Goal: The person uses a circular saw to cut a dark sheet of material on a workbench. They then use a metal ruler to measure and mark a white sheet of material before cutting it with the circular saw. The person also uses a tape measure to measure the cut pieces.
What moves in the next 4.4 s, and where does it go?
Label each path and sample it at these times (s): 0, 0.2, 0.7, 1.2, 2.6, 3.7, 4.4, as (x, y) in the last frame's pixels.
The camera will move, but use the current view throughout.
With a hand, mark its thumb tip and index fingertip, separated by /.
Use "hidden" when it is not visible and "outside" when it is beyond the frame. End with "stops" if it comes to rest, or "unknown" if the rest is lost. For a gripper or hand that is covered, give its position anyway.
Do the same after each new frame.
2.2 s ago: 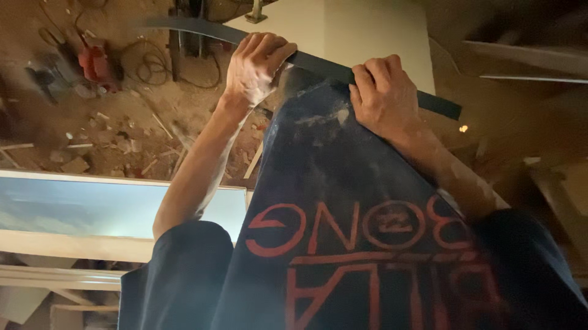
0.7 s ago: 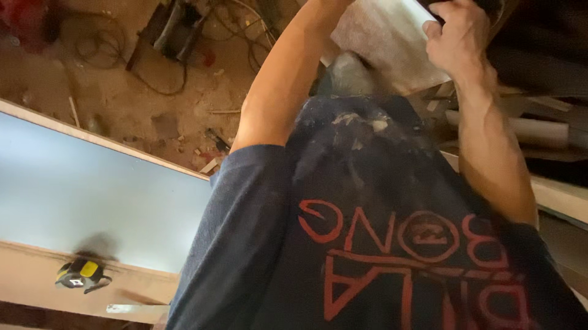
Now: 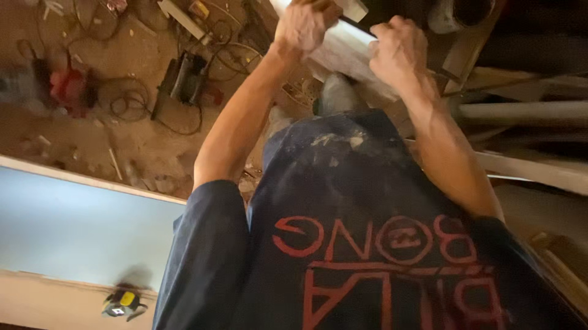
dark laminate edge strip: (347, 21) (352, 25) (353, 15) (354, 14) (285, 15) (284, 27) (309, 31)
white cabinet door panel: (345, 50) (343, 50) (356, 48) (360, 44) (309, 32) (342, 39) (334, 47)
left hand: (327, 24)/(326, 19) (340, 23)/(343, 15) (328, 13)/(338, 3) (325, 9)/(345, 2) (273, 2)/(270, 13) (267, 4)/(257, 24) (296, 17)/(280, 17)
right hand: (374, 44)/(377, 28) (369, 43)/(372, 28) (417, 49)/(409, 33) (419, 56)/(401, 39) (354, 71)/(347, 51) (355, 76)/(354, 56) (353, 73)/(355, 52)

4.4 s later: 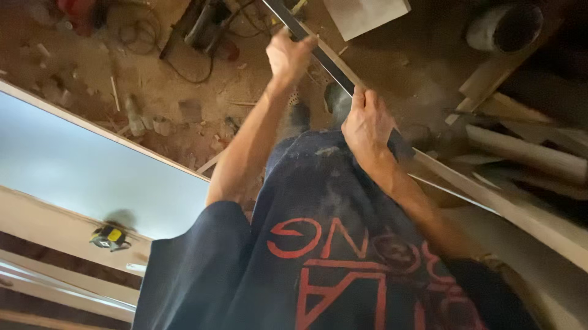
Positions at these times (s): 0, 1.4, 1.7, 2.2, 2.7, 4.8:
dark laminate edge strip: (320, 55) (297, 41) (300, 35) (287, 21) (270, 27) hidden
white cabinet door panel: (342, 73) (313, 75) (313, 78) (308, 66) (293, 59) (343, 30)
left hand: (309, 36)/(293, 32) (287, 15)/(264, 12) (299, 5)/outside outside (275, 15)/(265, 9) outside
right hand: (356, 104)/(360, 85) (361, 107)/(362, 93) (356, 105)/(360, 92) (354, 100)/(358, 85) (339, 90)/(341, 76) (394, 17)/(403, 8)

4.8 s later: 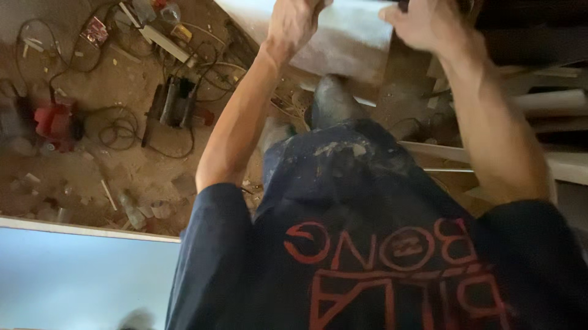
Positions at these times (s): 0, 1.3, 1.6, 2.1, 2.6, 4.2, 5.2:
dark laminate edge strip: hidden (283, 50) (277, 55) (270, 61) (289, 61) (344, 34) (343, 20)
white cabinet door panel: (331, 41) (358, 35) (351, 41) (342, 52) (332, 56) (330, 73) (327, 61)
left hand: (323, 1)/(320, 0) (333, 87)/(327, 69) (332, 90)/(326, 72) (319, 91)/(316, 72) (286, 71)/(280, 50) (328, 37)/(334, 21) (318, 11)/(320, 6)
right hand: (381, 14)/(389, 2) (382, 114)/(392, 98) (382, 113)/(391, 99) (378, 111)/(385, 97) (384, 98)/(391, 87) (378, 51)/(376, 44) (378, 23)/(373, 22)

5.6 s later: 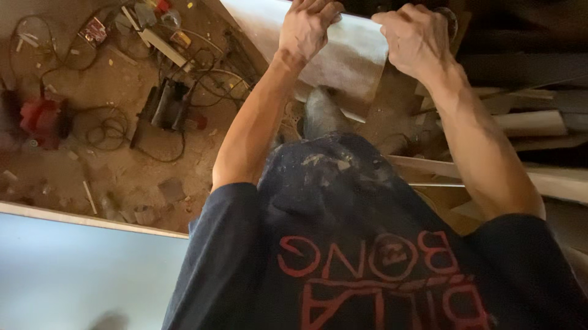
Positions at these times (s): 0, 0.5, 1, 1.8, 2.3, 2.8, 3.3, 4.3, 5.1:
dark laminate edge strip: (354, 11) (350, 15) (352, 9) (296, 2) outside outside (27, 113) outside outside
white cabinet door panel: (335, 55) (332, 55) (333, 54) (333, 55) (322, 44) (310, 23) outside outside outside
left hand: (336, 17)/(338, 8) (335, 17)/(338, 9) (337, 13)/(340, 4) (337, 29)/(344, 13) (345, 39)/(356, 17) outside (43, 96)/(36, 88) outside outside
right hand: (389, 27)/(381, 23) (390, 28)/(379, 25) (397, 33)/(378, 22) (390, 55)/(400, 14) (390, 62)/(394, 51) (374, 28)/(385, 20) outside outside outside

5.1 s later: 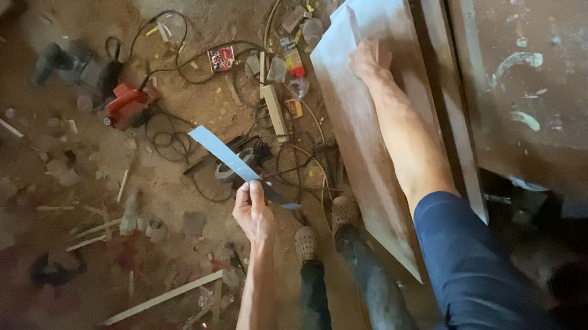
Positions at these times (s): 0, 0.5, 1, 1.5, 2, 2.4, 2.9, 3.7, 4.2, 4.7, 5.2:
dark laminate edge strip: (248, 176) (267, 141) (253, 144) (251, 143) (183, 198) (149, 313) outside outside outside outside outside
white cabinet door panel: (367, 138) (363, 147) (357, 136) (274, 311) stops
left hand: (254, 182)/(262, 183) (257, 153)/(260, 147) (249, 162)/(255, 159) (245, 173)/(254, 172) (140, 301)/(152, 282) outside outside outside outside outside outside
right hand: (352, 53)/(362, 48) (385, 93)/(393, 87) (396, 110)/(401, 101) (375, 126)/(387, 112) (266, 297)/(257, 262) outside outside outside outside outside outside

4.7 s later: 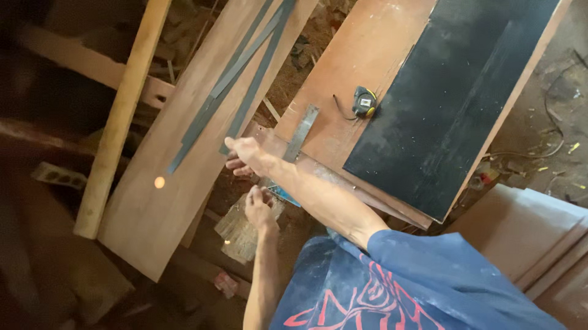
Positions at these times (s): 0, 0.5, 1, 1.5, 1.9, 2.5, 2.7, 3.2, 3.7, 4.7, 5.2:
large dark laminate sheet: (455, 92) (455, 92) (441, 96) (441, 89) (438, 90) (434, 96) (431, 98) (426, 98) (426, 103) (433, 98) (433, 98)
left hand: (256, 188)/(259, 185) (330, 166)/(324, 155) (358, 158)/(348, 141) (353, 151)/(343, 139) (356, 154)/(347, 141) (353, 142)/(344, 132) (350, 139)/(342, 130) (350, 135)/(344, 127) (351, 140)/(346, 129) (477, 165)/(475, 141) (483, 157)/(484, 139)
right hand: (230, 141)/(230, 150) (401, 178)/(403, 175) (427, 204)/(437, 202) (428, 202)/(437, 201) (428, 205)/(432, 202) (421, 202)/(424, 199) (420, 201)/(424, 197) (423, 197)/(429, 195) (423, 197)/(428, 196) (461, 213)/(450, 215) (444, 187)/(440, 188)

